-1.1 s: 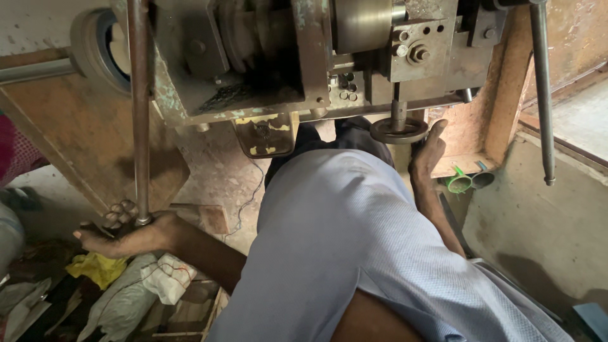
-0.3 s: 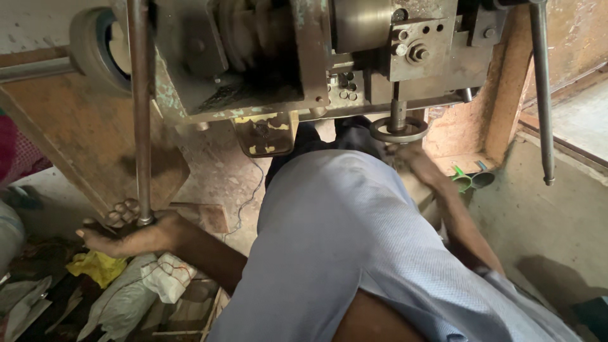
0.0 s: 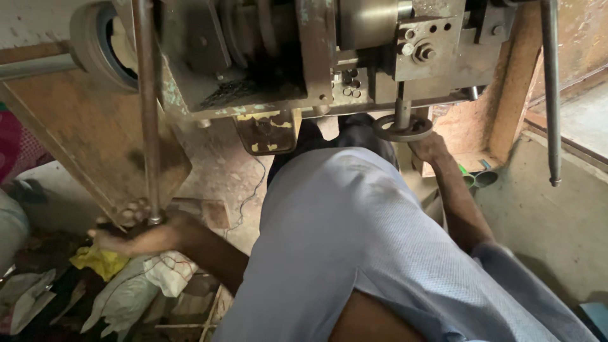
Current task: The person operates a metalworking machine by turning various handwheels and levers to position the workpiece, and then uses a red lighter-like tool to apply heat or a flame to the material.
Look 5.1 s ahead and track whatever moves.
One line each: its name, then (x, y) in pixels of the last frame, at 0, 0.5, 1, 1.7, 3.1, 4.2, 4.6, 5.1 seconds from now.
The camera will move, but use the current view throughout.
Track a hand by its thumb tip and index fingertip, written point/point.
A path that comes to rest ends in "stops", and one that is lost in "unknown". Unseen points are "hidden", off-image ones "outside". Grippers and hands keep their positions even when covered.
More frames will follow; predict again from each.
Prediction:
left hand: (95, 242)/(91, 218) (88, 244)/(80, 222) (86, 247)/(86, 217) (89, 244)/(81, 218) (103, 245)/(78, 224) (83, 236)/(87, 212) (131, 214)/(78, 235) (80, 238)/(85, 216)
right hand: (392, 132)/(393, 127) (385, 134)/(390, 123) (448, 124)/(417, 126) (376, 134)/(378, 132) (438, 126)/(413, 127) (413, 142)/(408, 141) (395, 135)/(385, 129) (386, 133)/(384, 128)

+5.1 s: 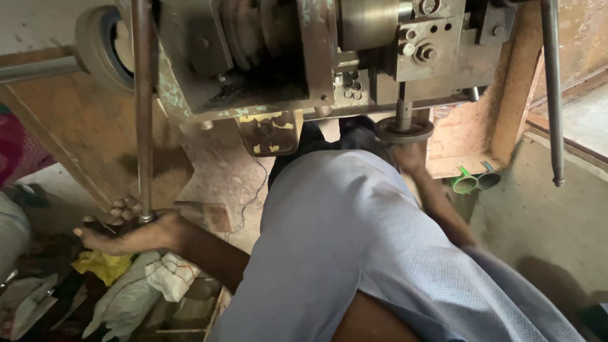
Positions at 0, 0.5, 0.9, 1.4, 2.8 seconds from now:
right hand: (388, 133)/(387, 128) (450, 123)/(418, 129) (434, 125)/(412, 132) (409, 147)/(403, 148) (453, 124)/(422, 130)

